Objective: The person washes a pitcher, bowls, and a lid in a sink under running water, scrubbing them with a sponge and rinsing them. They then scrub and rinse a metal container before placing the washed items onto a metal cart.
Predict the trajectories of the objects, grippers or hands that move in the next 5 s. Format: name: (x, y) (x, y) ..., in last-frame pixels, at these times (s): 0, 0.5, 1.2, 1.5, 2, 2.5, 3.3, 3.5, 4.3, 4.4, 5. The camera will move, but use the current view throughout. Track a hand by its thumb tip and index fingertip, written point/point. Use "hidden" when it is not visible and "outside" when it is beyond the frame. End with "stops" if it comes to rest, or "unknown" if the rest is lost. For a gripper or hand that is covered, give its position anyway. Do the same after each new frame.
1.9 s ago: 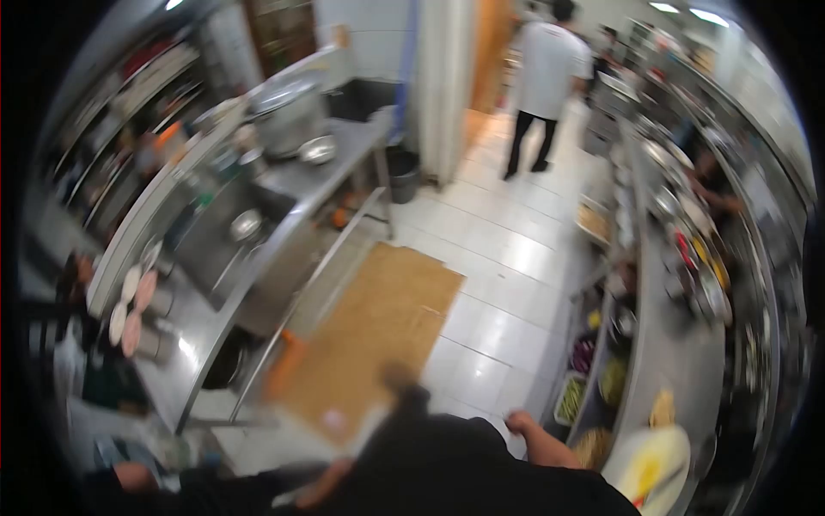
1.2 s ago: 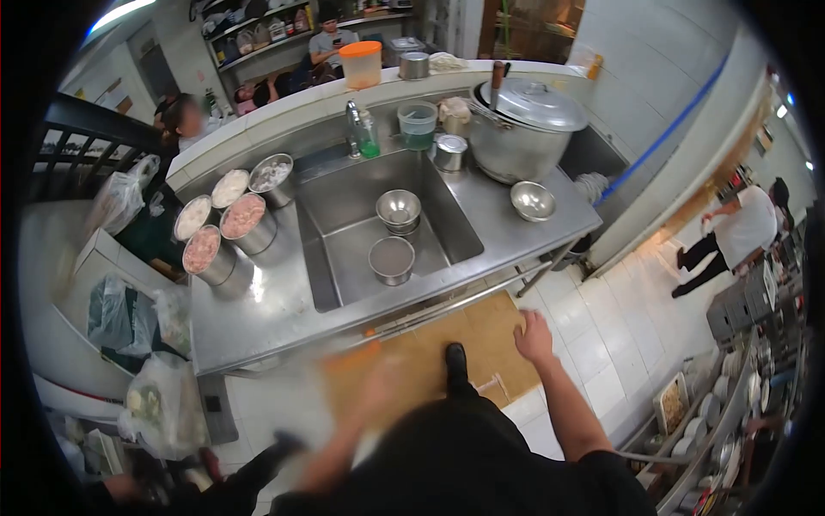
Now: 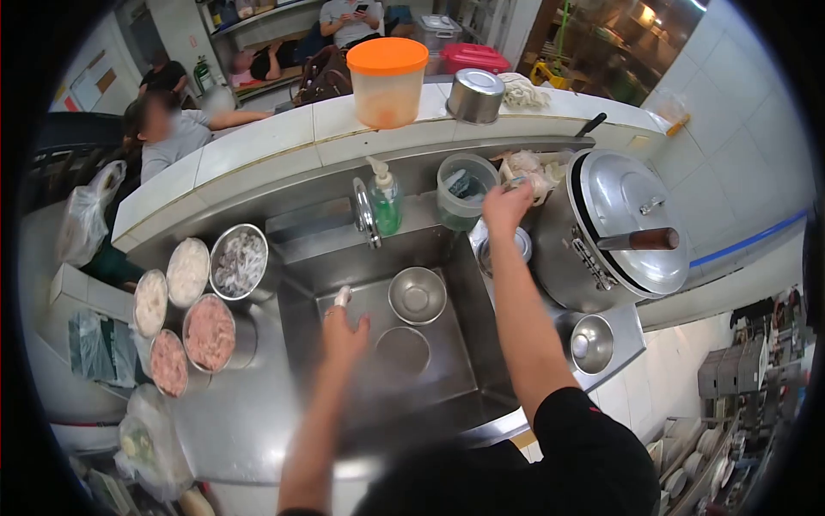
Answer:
small clear plastic tub: (465, 191) (465, 191) (465, 191) (465, 191) (465, 191) (465, 191) (465, 191) (465, 191) (465, 191) (465, 191) (445, 234)
curved chrome faucet spout: (366, 210) (366, 210) (366, 210) (366, 210) (366, 210) (366, 210) (366, 210) (366, 210) (386, 145) (385, 146) (392, 141)
left hand: (363, 314)/(344, 287) (366, 371)/(354, 352) (435, 205)/(434, 204) (428, 206)/(430, 201) (400, 305)/(405, 299) (360, 390)/(358, 382) (381, 266)/(391, 237) (368, 251)/(369, 229) (294, 392)/(268, 368) stops
right hand: (505, 184)/(526, 174) (491, 180)/(496, 182) (468, 203)/(475, 183) (474, 224)/(473, 221) (492, 168)/(507, 154) (505, 158)/(511, 162) (410, 278)/(412, 267) (397, 260)/(401, 243) (423, 139)/(435, 132) (418, 137)/(433, 129) (434, 263)/(447, 263)

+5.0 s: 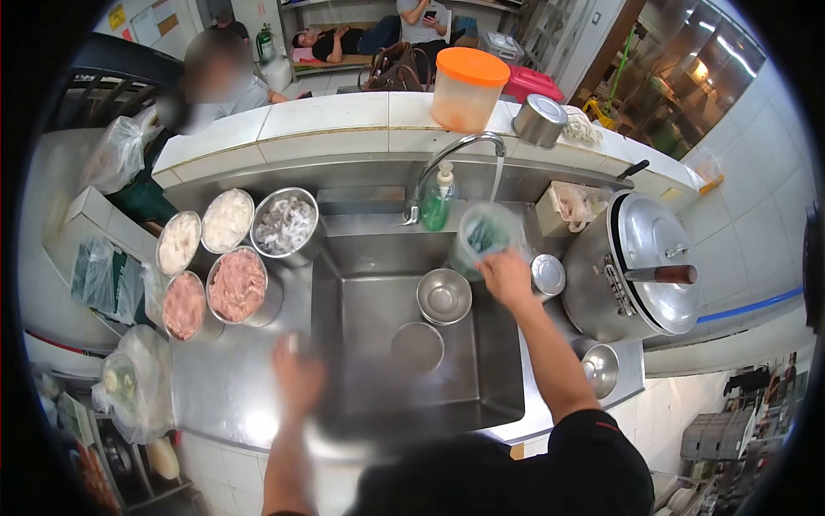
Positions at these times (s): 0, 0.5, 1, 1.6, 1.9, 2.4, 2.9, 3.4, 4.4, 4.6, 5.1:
small clear plastic tub: (489, 240) (471, 357) (465, 368) stops
right hand: (477, 263)/(489, 266) (457, 374)/(462, 375) (505, 231)/(540, 230) (497, 184)/(520, 184) (517, 167)/(532, 186) (468, 216)/(470, 199) (511, 169)/(541, 167) (486, 211)/(506, 201) (473, 279)/(483, 257) (535, 327)/(561, 323) (532, 362)/(556, 348)

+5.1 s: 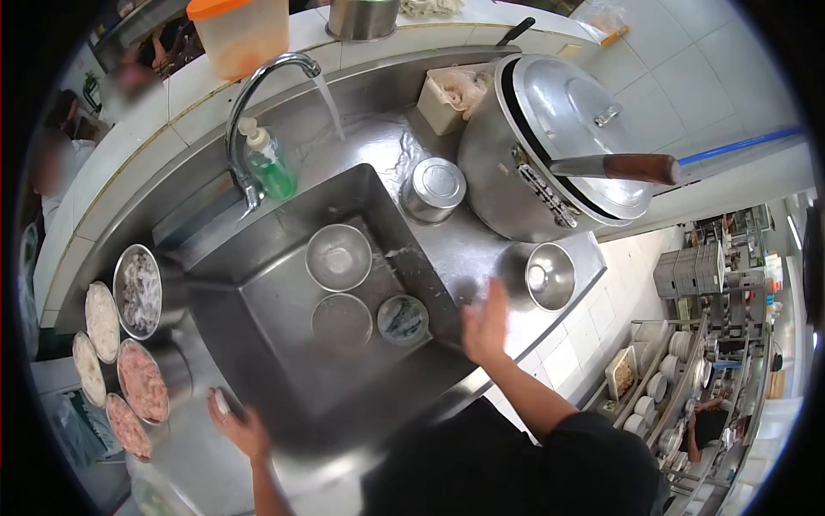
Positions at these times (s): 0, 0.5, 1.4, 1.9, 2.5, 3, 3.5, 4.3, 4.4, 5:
small steel bowl: (549, 276) (549, 276) (549, 276) (549, 276) (548, 278) (300, 289) (342, 329) stops
small steel canister: (433, 188) (433, 188) (433, 188) (433, 188) (433, 188) (433, 188) (433, 188) (400, 156) (395, 131) outside
curved chrome faucet spout: (259, 77) (259, 77) (246, 106) (221, 191) stops
right hand: (465, 306)/(488, 276) (419, 239)/(430, 206) (290, 83)/(294, 86) (228, 251)/(218, 249) (524, 304)/(528, 292) (278, 289)/(293, 288) (284, 266)/(289, 276) (386, 157)/(411, 114) (375, 135)/(409, 86) outside

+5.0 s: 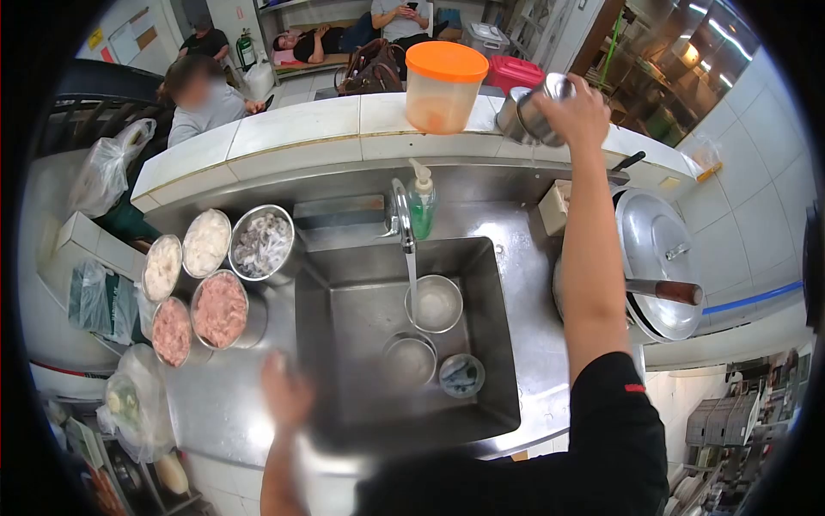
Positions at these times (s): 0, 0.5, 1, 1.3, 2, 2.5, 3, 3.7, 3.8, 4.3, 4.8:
translucent plastic pitcher: (441, 99) (441, 99) (441, 99) (441, 99) (441, 99) (442, 101) (431, 339) (384, 441) (388, 441) (388, 370) (396, 312)
orange lid: (446, 61) (446, 61) (446, 61) (446, 61) (446, 61) (437, 63) (479, 323) (440, 365) (440, 323) (475, 329) (475, 329)
left hand: (300, 378)/(283, 352) (301, 378)/(283, 351) (301, 377)/(284, 352) (301, 378)/(286, 352) (398, 339)/(379, 297) (354, 418)/(338, 390) (406, 380)/(381, 323) (396, 432)/(404, 396) (397, 459)/(406, 397) (388, 395)/(377, 359) (388, 363)/(380, 330)
right hand: (540, 94)/(573, 70) (480, 161)/(480, 161) (448, 332)/(452, 329) (451, 372)/(450, 362) (462, 226)/(485, 196) (406, 75)/(439, 35) (461, 342)/(483, 285) (449, 406)/(430, 342) (442, 358)/(432, 308) (424, 351)/(419, 349) (413, 290)/(417, 285)

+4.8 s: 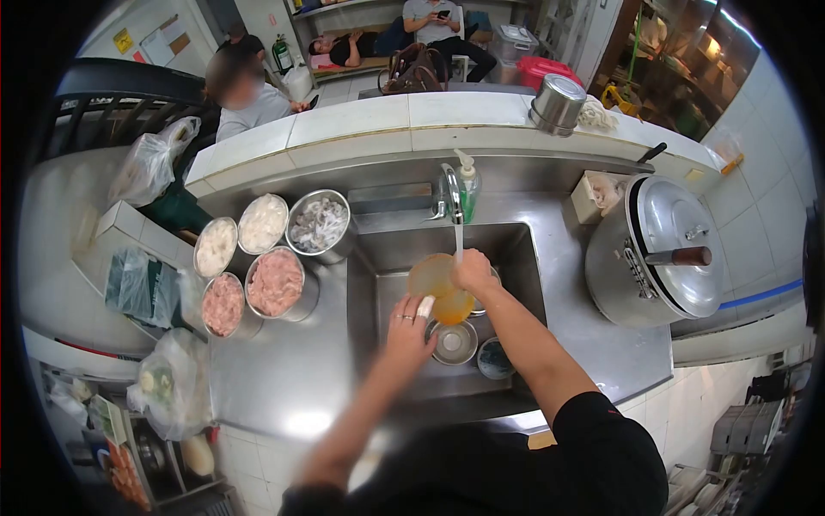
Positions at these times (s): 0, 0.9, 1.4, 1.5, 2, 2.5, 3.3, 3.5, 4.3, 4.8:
translucent plastic pitcher: (441, 289) (433, 324) (426, 324) (426, 320) (439, 310) (443, 317) (444, 319) (436, 320) (438, 328) (438, 328)
blue-green sponge: (494, 359) (492, 358) (494, 353) (493, 337) (440, 272) hidden hidden hidden (451, 299) (452, 292)
left hand: (434, 329)/(429, 296) (411, 292)/(393, 279) (405, 286)/(385, 277) (405, 281)/(387, 270) (425, 248)/(421, 235) (429, 247)/(428, 243) (420, 253)/(422, 254) (420, 250)/(421, 247) (430, 252)/(433, 254) (435, 259)/(433, 255)
right hand: (457, 266)/(461, 263) (493, 347)/(496, 346) (495, 346)/(499, 343) (494, 324)/(489, 321) (436, 258)/(443, 270) (437, 257)/(447, 268) (454, 261)/(454, 270) (452, 267)/(452, 274) (444, 303)/(445, 298) (445, 293)/(442, 286)

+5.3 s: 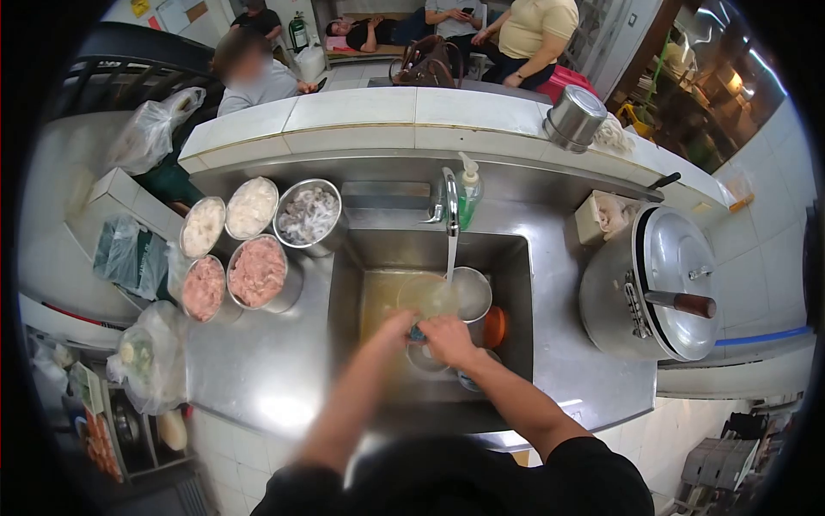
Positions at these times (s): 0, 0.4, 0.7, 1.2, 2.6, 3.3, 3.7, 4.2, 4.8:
translucent plastic pitcher: (428, 307) (425, 316) (425, 303) (428, 309) (441, 335) (438, 306) (431, 303) (448, 298) (432, 351)
blue-green sponge: (418, 333) (431, 297) hidden hidden (451, 297) (463, 302) (472, 304) (474, 277) (439, 320)
left hand: (422, 309)/(411, 306) (405, 322)/(396, 294) (402, 312)/(395, 292) (403, 330)/(404, 323) (411, 323)/(408, 296) (412, 316)/(417, 297) (404, 308)/(408, 298) (437, 299)/(434, 283) (422, 289)/(418, 298)
right hand: (429, 336)/(423, 325) (441, 300)/(432, 279) (453, 297)/(462, 290) (466, 287)/(458, 296) (458, 304)/(457, 289) (465, 311)/(454, 295) (471, 307)/(463, 287) (471, 287)/(478, 277) (448, 323)/(442, 306)

